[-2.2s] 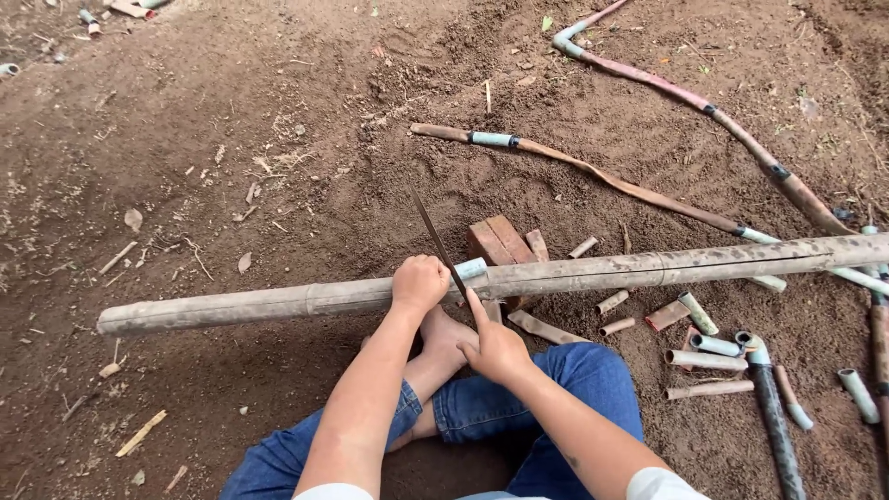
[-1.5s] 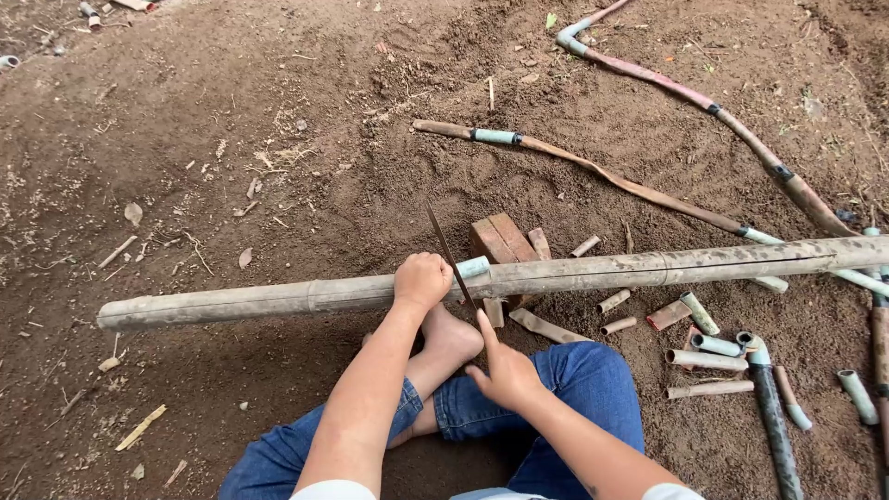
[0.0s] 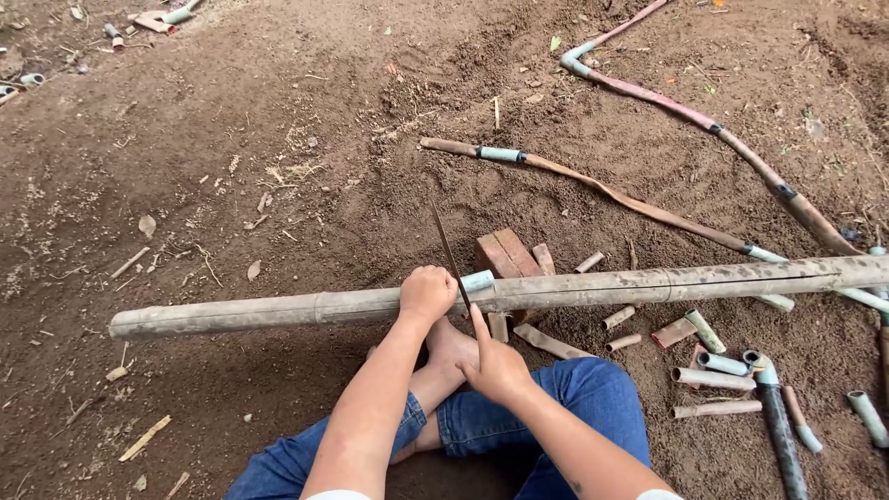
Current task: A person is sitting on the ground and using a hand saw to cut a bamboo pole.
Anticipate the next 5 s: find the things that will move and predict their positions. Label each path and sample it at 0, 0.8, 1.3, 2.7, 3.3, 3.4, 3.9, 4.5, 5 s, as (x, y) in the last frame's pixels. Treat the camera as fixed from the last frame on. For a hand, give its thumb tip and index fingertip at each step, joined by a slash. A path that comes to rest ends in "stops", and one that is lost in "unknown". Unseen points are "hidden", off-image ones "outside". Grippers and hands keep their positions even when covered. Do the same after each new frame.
thin hand saw blade: (453, 262) (459, 279) (460, 284) (449, 256) (453, 265) (457, 280) (457, 274) (456, 277) (453, 270)
right hand: (465, 365)/(481, 306) (472, 384)/(486, 332) (480, 393)/(492, 333) (460, 357)/(475, 302) (463, 367)/(478, 312) (470, 389)/(484, 335) (469, 379)/(481, 323) (473, 379)/(484, 328) (470, 366)/(482, 316)

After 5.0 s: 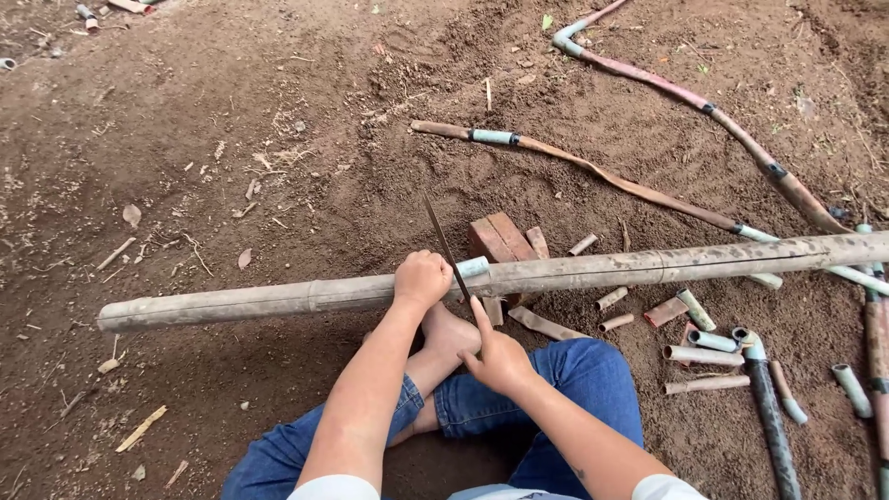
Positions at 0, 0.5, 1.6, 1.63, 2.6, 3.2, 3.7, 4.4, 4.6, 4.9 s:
right hand: (466, 350)/(478, 300) (462, 338)/(476, 289) (463, 348)/(476, 298) (466, 354)/(478, 303) (458, 331)/(472, 283) (465, 345)/(478, 295) (463, 330)/(475, 284) (478, 355)/(488, 306) (463, 322)/(471, 274) (476, 363)/(486, 313)

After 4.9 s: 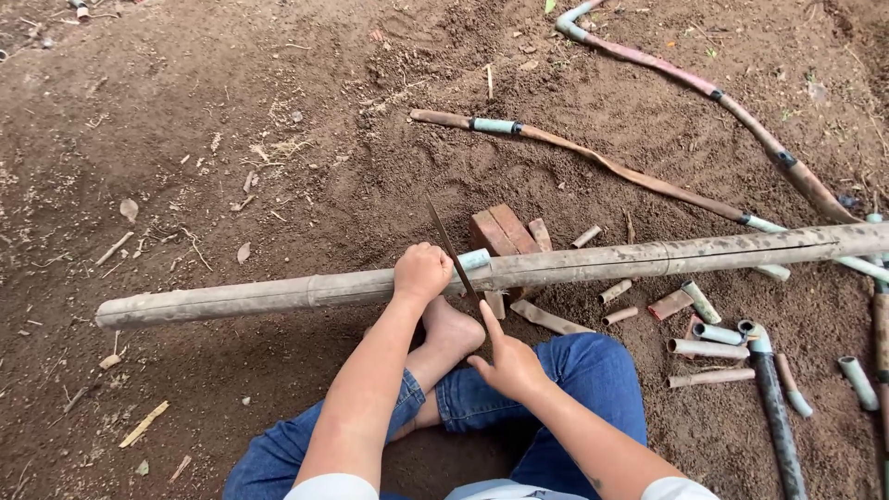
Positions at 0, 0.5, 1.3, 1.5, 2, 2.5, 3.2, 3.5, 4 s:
thin hand saw blade: (454, 258) (456, 259) (442, 235) (449, 244) (449, 244) (443, 234) (455, 254) (443, 233) (441, 233)
right hand: (476, 357)/(487, 307) (473, 359)/(486, 308) (459, 318)/(470, 268) (465, 338)/(477, 286) (465, 330)/(476, 280) (456, 327)/(469, 274) (475, 363)/(488, 302) (458, 326)/(470, 273) (458, 318)/(469, 269)

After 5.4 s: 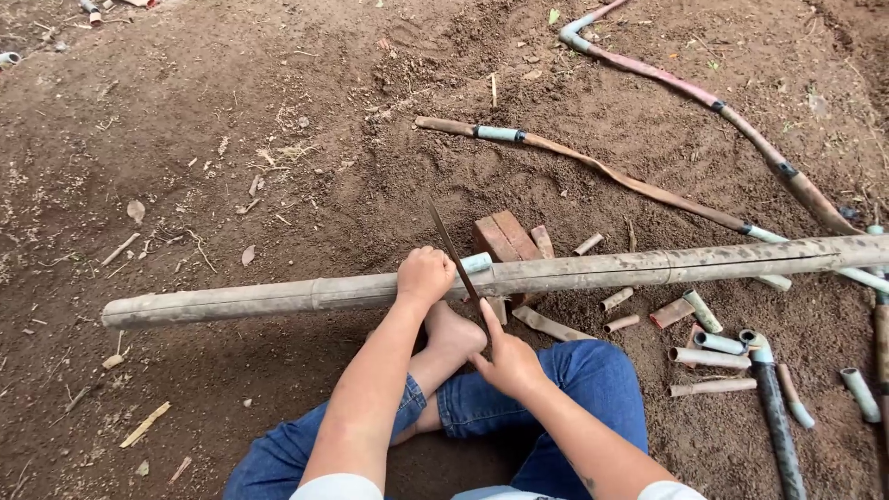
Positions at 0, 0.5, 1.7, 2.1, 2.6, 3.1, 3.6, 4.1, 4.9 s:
right hand: (475, 354)/(488, 303) (480, 360)/(491, 309) (470, 339)/(482, 285) (480, 357)/(493, 307) (479, 368)/(492, 308) (477, 359)/(489, 309) (473, 351)/(485, 300) (469, 338)/(483, 289) (486, 342)/(488, 291)

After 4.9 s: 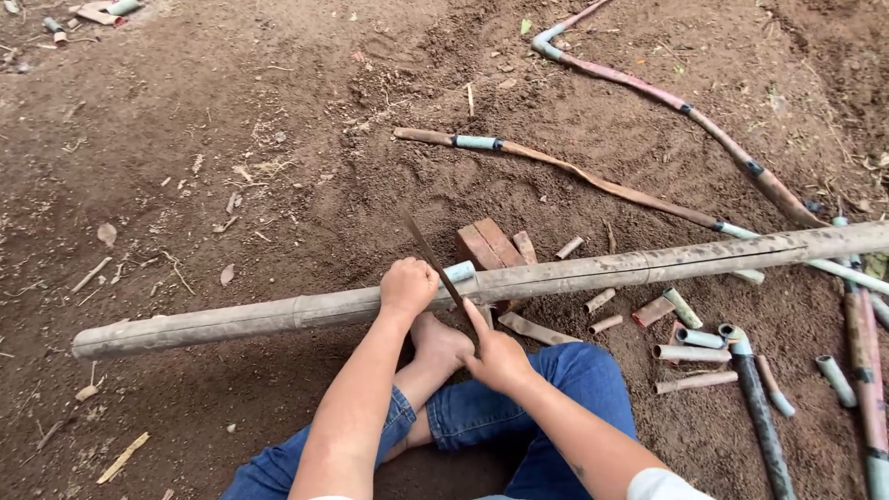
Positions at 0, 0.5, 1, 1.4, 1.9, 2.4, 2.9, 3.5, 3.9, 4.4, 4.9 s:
thin hand saw blade: (438, 264) (437, 262) (442, 268) (445, 270) (443, 265) (440, 260) (436, 253) (441, 264) (432, 243) stops
right hand: (471, 351)/(471, 301) (462, 354)/(468, 304) (467, 360)/(473, 310) (463, 368)/(472, 318) (463, 362)/(473, 311) (457, 355)/(467, 303) (451, 343)/(461, 292) (460, 360)/(469, 311) (443, 329)/(456, 278) (443, 330)/(455, 277) (449, 327)/(459, 277)

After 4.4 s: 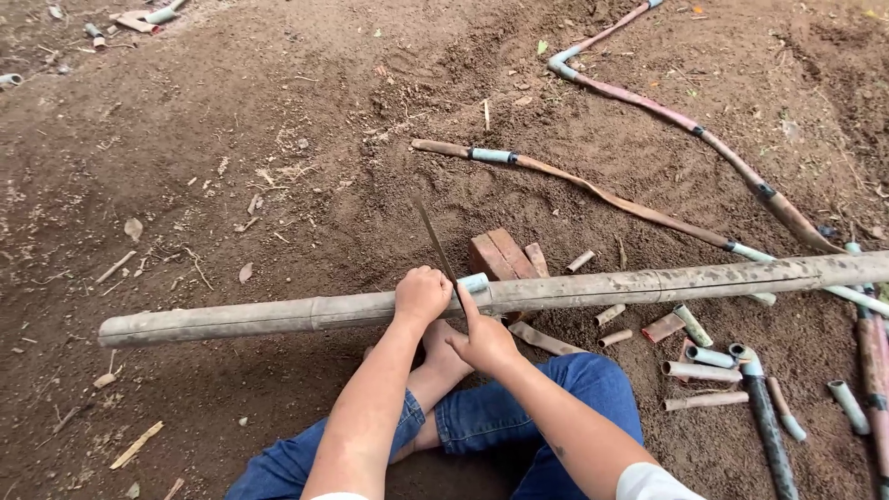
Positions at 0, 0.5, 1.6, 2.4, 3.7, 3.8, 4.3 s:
thin hand saw blade: (442, 254) (441, 254) (441, 259) (452, 280) (442, 257) stops
right hand: (450, 338)/(463, 286) (456, 335)/(467, 286) (457, 342)/(467, 294) (471, 380)/(482, 328) (455, 335)/(465, 290) (460, 347)/(471, 298) (455, 345)/(467, 293)

